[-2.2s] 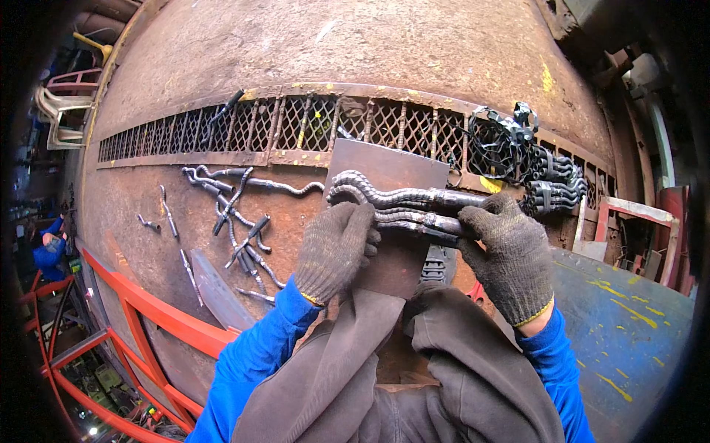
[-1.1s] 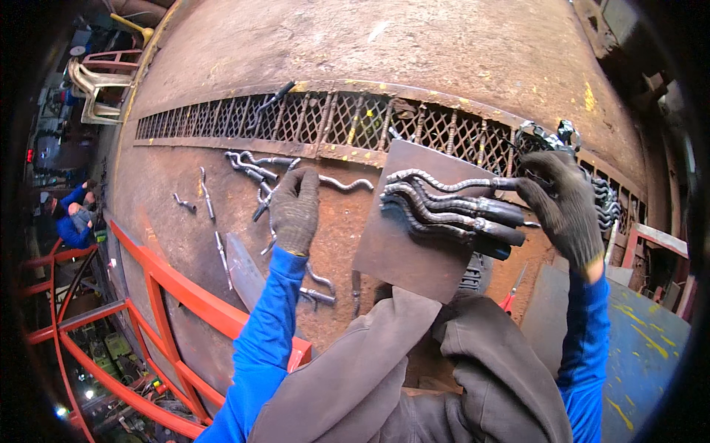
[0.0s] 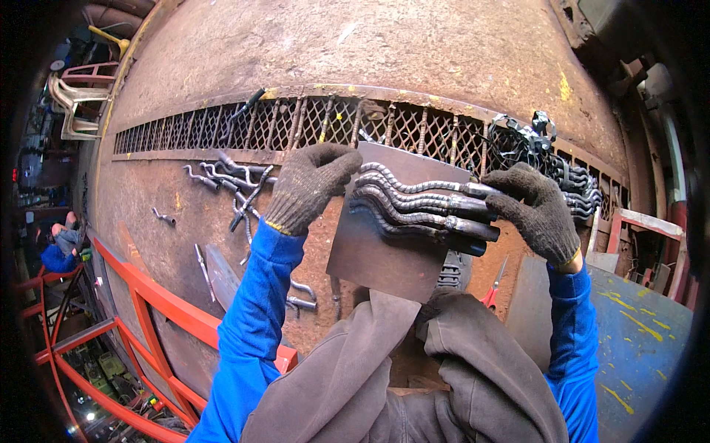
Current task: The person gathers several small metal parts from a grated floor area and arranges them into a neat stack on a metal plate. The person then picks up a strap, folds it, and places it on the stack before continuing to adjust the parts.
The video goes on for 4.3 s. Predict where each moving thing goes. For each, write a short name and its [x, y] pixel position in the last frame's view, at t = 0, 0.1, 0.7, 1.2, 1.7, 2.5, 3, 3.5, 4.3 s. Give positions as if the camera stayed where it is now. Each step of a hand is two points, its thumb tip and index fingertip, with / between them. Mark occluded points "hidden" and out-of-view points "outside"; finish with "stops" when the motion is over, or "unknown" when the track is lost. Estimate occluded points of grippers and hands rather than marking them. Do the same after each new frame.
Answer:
bent metal rod with sleeve: [427, 186] [427, 194] [427, 199] [421, 199] [430, 199] stops
bent metal rod with sleeve: hidden hidden hidden hidden [269, 221] [411, 238] [425, 243] [425, 237] [422, 232]
left hand: [355, 156]/[356, 158] [352, 165]/[355, 167] [362, 173]/[359, 170] [278, 184]/[273, 188] [275, 227]/[269, 217] [359, 238]/[340, 190] [361, 222]/[361, 218] [359, 222]/[355, 215] [351, 217]/[345, 214]
right hand: [492, 200]/[487, 180] [490, 206]/[486, 186] [490, 218]/[487, 196] [498, 211]/[493, 189] [504, 196]/[499, 178] [473, 256]/[467, 242] [479, 267]/[480, 250] [483, 267]/[500, 245] [472, 260]/[498, 245]

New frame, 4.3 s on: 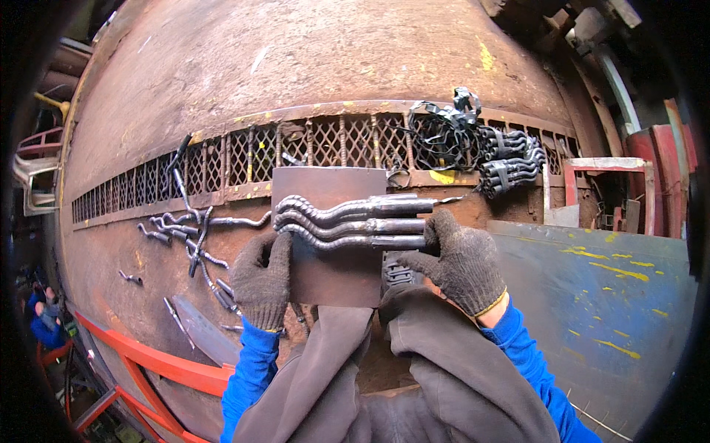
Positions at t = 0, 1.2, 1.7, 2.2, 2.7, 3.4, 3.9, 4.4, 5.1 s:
black strap: [447, 131] [524, 83] [567, 47] [497, 123] [436, 141] [393, 173] [376, 183] [380, 185] [406, 176]
bent metal rod with sleeve: [351, 240] [386, 245] stops
left hand: [284, 241]/[279, 240] [410, 169]/[402, 129] [443, 124]/[436, 110] [356, 143]/[347, 112] [370, 135]/[371, 121] [290, 174]/[284, 165] [290, 190]/[285, 179] [291, 186]/[285, 178] [371, 267]/[377, 258]
right hand: [408, 255]/[433, 233] [580, 81]/[555, 68] unknown

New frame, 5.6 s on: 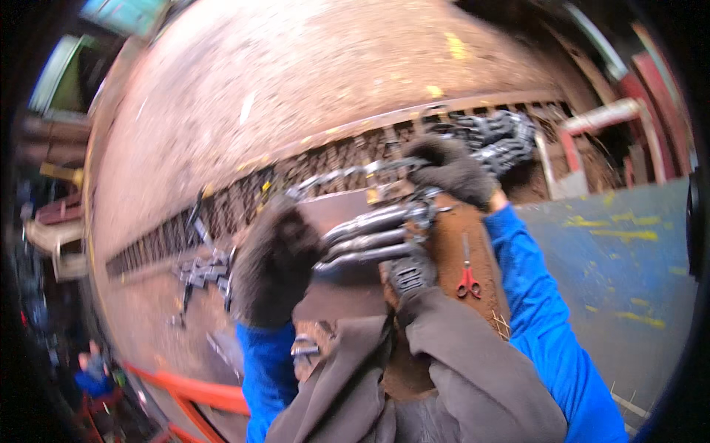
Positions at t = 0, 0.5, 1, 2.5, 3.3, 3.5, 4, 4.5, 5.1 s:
black strap: [372, 168] hidden hidden hidden hidden hidden hidden hidden [413, 231]
bent metal rod with sleeve: hidden hidden hidden hidden hidden hidden [354, 409] [318, 336] [241, 269]
left hand: [292, 227]/[310, 218] [378, 208]/[392, 200] [350, 205]/[364, 203] [385, 416]/[368, 413] [375, 413]/[369, 410] [379, 415]/[370, 411] outside [267, 358]/[255, 357] [336, 317]/[311, 251]
right hand: [413, 178]/[406, 158] [493, 126]/[488, 117] [472, 128]/[467, 118] [347, 263]/[339, 250] [396, 216]/[390, 207] [419, 187]/[414, 180] [454, 179]/[450, 174] [456, 174]/[450, 174] [425, 202]/[408, 185]

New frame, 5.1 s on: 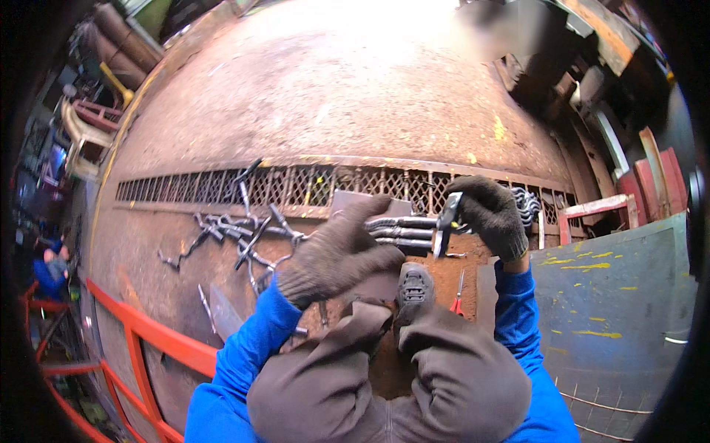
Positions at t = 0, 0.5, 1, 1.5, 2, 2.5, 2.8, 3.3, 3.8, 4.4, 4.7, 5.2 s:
black strap: [447, 219] [418, 210] [436, 247] [440, 255] [470, 202] [437, 176] [341, 180] [157, 222] hidden [527, 169] [499, 147] [466, 100]
left hand: [389, 253]/[385, 207] [406, 255]/[410, 265] [397, 251]/[397, 257] [403, 223]/[406, 228] [443, 230]/[449, 224] [359, 98]/[404, 102] unknown
right hand: [459, 203]/[452, 191] [431, 199]/[428, 195] [413, 264]/[415, 260] [432, 279]/[433, 272] [457, 234]/[459, 216] [492, 235]/[497, 230] [499, 205]/[502, 207] [508, 182]/[516, 162] unknown

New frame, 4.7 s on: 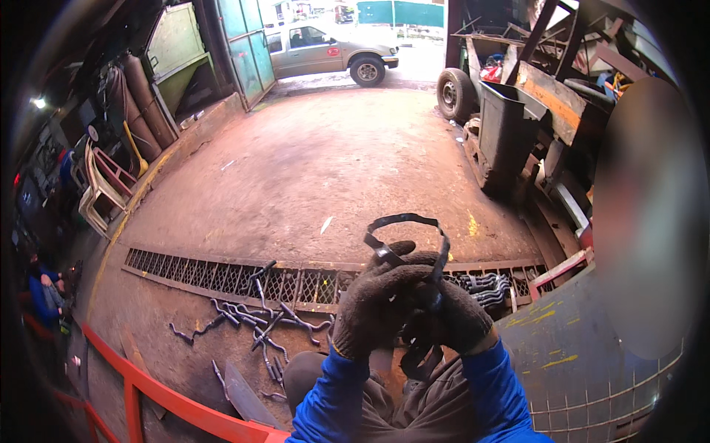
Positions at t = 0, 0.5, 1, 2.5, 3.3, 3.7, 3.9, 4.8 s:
black strap: [440, 264] [426, 234] [422, 245] [422, 263] [413, 282] [419, 296] [413, 295] [418, 279]
left hand: [422, 296]/[427, 271] [454, 277]/[442, 272] [424, 283]/[423, 256] [417, 291]/[422, 266] [401, 282]/[404, 275] [409, 286]/[411, 271] [401, 274]/[399, 260] [413, 279]/[413, 267]
right hand: [414, 305]/[404, 291] [429, 272]/[429, 258] [446, 268]/[449, 255] [444, 269]/[446, 249] [428, 272]/[420, 270] [428, 290]/[421, 276] [426, 301]/[414, 283] [438, 265]/[430, 262]

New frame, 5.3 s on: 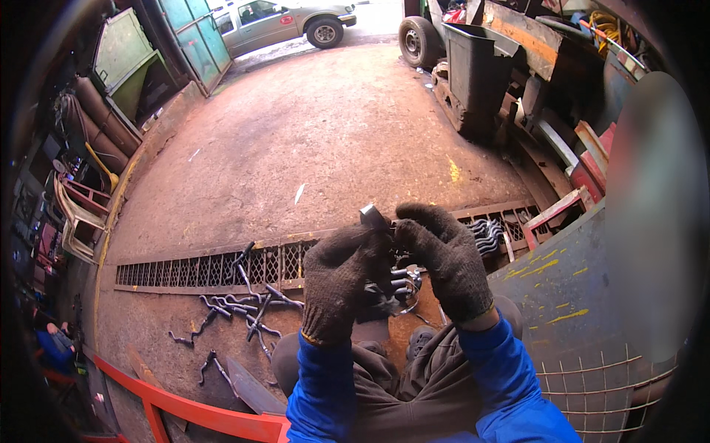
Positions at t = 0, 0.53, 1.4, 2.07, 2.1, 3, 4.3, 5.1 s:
black strap: [388, 238] [334, 220] [366, 223] [430, 227] [428, 223] [465, 232] [411, 271] [376, 262]
left hand: [377, 241]/[379, 232] [306, 217]/[321, 200] [342, 227]/[342, 209] [401, 228]/[384, 217] [403, 230]/[387, 218] [443, 307]/[432, 291] [368, 245]/[371, 224] [354, 229]/[356, 211]
right hand: [404, 229]/[403, 215] [359, 300]/[349, 290] [384, 249]/[408, 227] [455, 236]/[447, 208] [458, 232]/[451, 205] [441, 223]/[442, 218] [400, 251]/[407, 250] [423, 214]/[445, 191]

